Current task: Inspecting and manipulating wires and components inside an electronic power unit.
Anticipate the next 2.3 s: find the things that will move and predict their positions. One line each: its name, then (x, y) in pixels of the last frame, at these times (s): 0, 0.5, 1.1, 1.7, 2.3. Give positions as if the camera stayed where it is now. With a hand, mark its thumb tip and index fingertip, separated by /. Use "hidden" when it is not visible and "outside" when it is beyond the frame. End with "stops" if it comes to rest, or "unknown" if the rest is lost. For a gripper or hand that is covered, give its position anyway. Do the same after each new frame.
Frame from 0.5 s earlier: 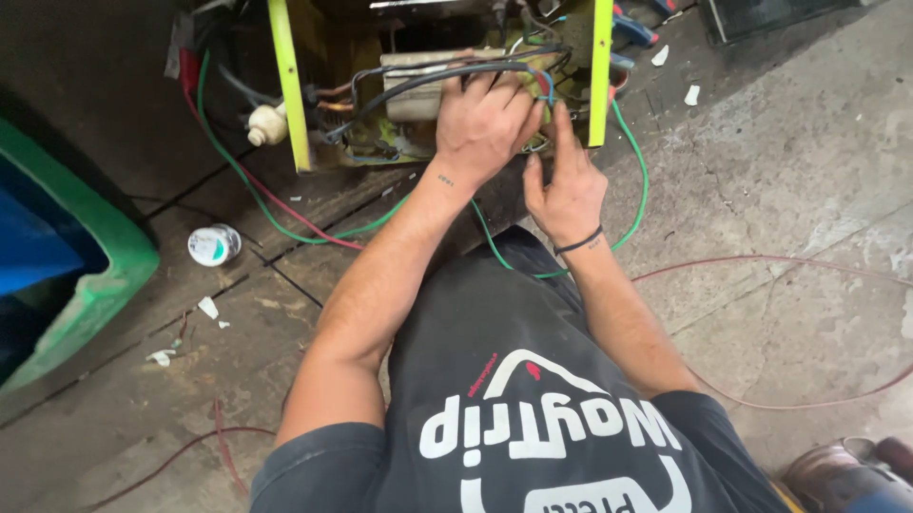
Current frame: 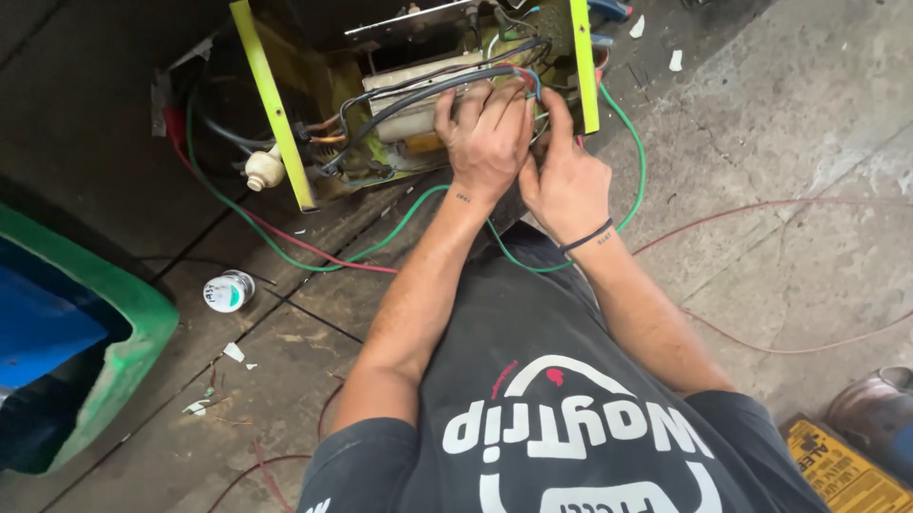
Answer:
left hand: (530, 98)/(524, 97) (531, 101)/(528, 99) (532, 124)/(529, 112) (513, 182)/(499, 123) (500, 193)/(488, 137)
right hand: (520, 153)/(549, 92) (521, 152)/(548, 94) (541, 187)/(560, 140) (523, 159)/(538, 105) (524, 159)/(533, 112)

